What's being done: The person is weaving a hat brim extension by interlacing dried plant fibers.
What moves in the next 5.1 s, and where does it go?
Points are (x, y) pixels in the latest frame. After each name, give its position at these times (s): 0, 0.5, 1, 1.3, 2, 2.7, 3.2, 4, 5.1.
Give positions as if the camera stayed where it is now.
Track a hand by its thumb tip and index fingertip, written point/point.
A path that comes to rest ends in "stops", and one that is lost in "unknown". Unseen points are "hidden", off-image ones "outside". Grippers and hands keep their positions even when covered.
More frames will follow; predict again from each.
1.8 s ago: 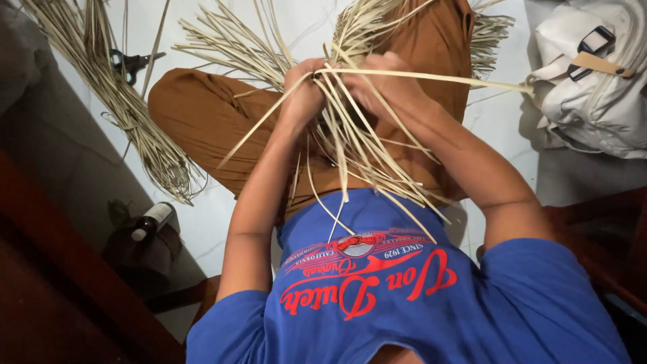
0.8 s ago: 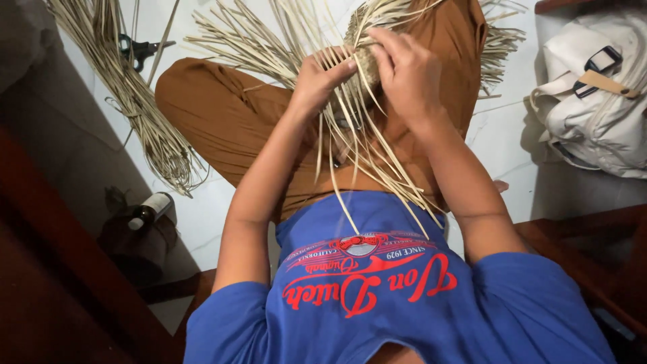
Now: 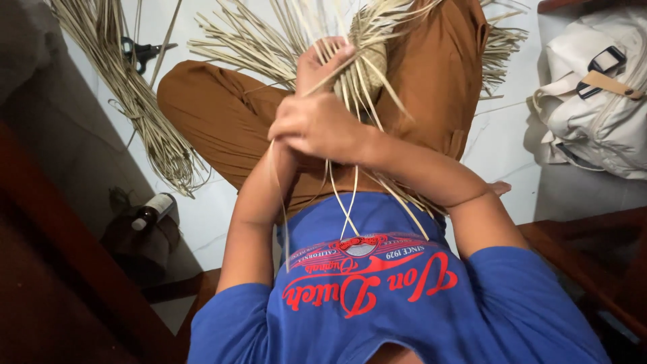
partly woven straw hat with loose fibers: (360, 69) (352, 66) (352, 83) (354, 85) (351, 83) (349, 85) (342, 84) (340, 86) (331, 86)
left hand: (351, 54)/(344, 45) (289, 57)/(287, 58) (328, 104)/(327, 103) (324, 105)/(325, 106) (315, 91)/(317, 91) (322, 99)/(319, 100) (315, 96)/(315, 100) (313, 93)/(315, 94) (316, 93)/(321, 84)
right hand: (288, 139)/(276, 136) (388, 63)/(379, 74) (343, 89)/(334, 107) (341, 101)/(333, 109) (321, 145)/(323, 144) (340, 107)/(344, 120) (358, 74)/(357, 58) (322, 86)/(326, 77) (313, 95)/(312, 96)

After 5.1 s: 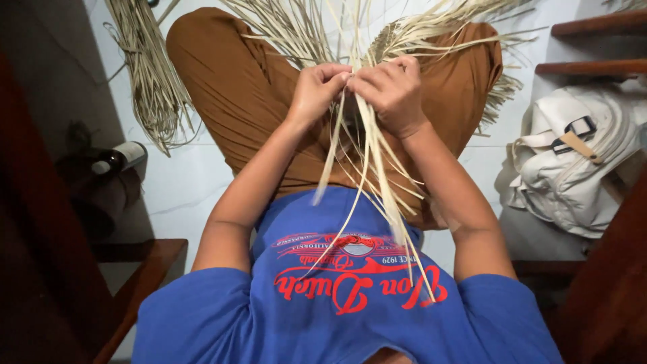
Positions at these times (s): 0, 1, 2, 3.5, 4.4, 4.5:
left hand: (345, 79)/(351, 72) (345, 83)/(344, 74) (349, 78)/(352, 73) (366, 81)/(370, 83) (365, 80)/(367, 76) (364, 78)/(366, 78)
right hand: (351, 78)/(350, 78) (347, 76)/(354, 66) (361, 51)/(364, 34) (361, 57)/(370, 62) (374, 69)/(380, 69) (376, 72)/(378, 75)

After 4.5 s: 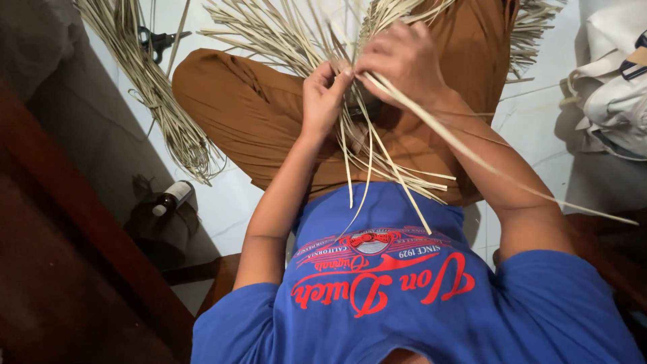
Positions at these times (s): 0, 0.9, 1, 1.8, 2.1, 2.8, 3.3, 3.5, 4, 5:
left hand: (348, 74)/(351, 73) (349, 73)/(352, 68) (359, 73)/(357, 73) (358, 75)/(361, 69) (362, 77)/(365, 75) (358, 68)/(354, 61) (365, 66)/(360, 68) (364, 71)/(363, 73) (360, 64)/(359, 64) (360, 53)/(358, 65)
right hand: (357, 64)/(360, 67) (368, 66)/(371, 69) (361, 66)/(372, 72) (362, 64)/(362, 68) (352, 22)/(358, 39) (360, 63)/(376, 57) (361, 53)/(364, 52) (367, 37)/(362, 46) (371, 76)/(387, 71) (365, 87)/(387, 99)

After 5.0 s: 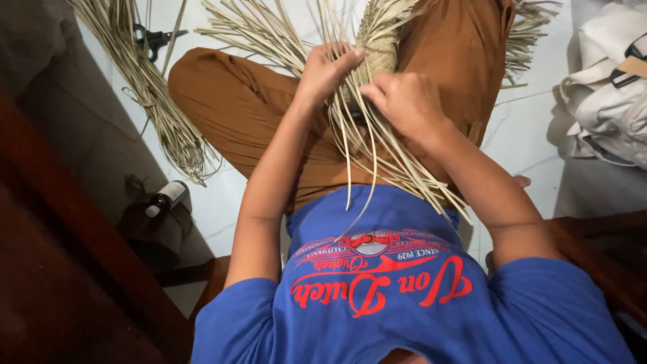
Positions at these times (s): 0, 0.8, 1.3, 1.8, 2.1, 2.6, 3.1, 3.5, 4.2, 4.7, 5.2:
partly woven straw hat with loose fibers: (368, 63) (363, 65) (364, 65) (366, 64) (375, 61) (369, 55) (367, 60) (369, 71) (366, 73) (365, 73) (358, 74)
left hand: (360, 53)/(357, 64) (369, 62)/(365, 55) (364, 61)/(359, 49) (359, 58)/(354, 40) (361, 47)/(353, 41) (310, 77)/(308, 75) (326, 65)/(323, 62) (337, 96)/(335, 94) (330, 93)/(329, 93) (330, 90)/(333, 89) (329, 87)/(330, 86)
right hand: (364, 87)/(387, 99) (371, 40)/(375, 43) (367, 41)/(369, 42) (350, 67)/(345, 71) (296, 145)/(290, 142) (385, 64)/(384, 89) (371, 77)/(361, 90) (357, 89)/(352, 101) (359, 91)/(350, 96) (347, 97)/(342, 102) (345, 92)/(339, 74)

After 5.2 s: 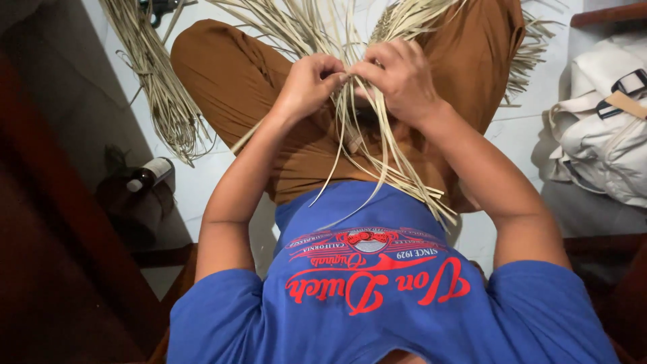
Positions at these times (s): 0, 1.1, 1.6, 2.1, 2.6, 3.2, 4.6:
partly woven straw hat with loose fibers: (372, 71) (360, 66) (360, 67) (360, 66) (362, 65) (364, 68) (366, 69)
left hand: (340, 79)/(342, 79) (353, 64)/(354, 65) (348, 70)/(357, 68) (341, 74)/(347, 72) (350, 72)/(352, 68) (353, 69)/(354, 69) (358, 72)/(362, 68)
right hand: (357, 87)/(355, 68) (344, 68)/(353, 60) (339, 48)/(340, 42) (355, 68)/(356, 69) (342, 43)/(352, 36) (351, 62)/(349, 62) (355, 51)/(355, 53)

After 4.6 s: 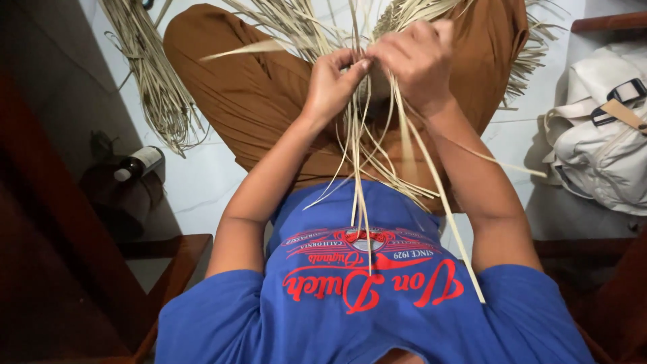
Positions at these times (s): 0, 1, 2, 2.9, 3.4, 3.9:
left hand: (367, 68)/(371, 63) (372, 65)/(369, 60) (377, 70)/(376, 75) (378, 65)/(379, 58) (380, 63)/(380, 71) (374, 63)/(375, 61)
right hand: (368, 45)/(368, 47) (373, 29)/(378, 28) (374, 38)/(380, 35) (380, 65)/(386, 63) (385, 8)/(391, 4) (389, 62)/(383, 53)

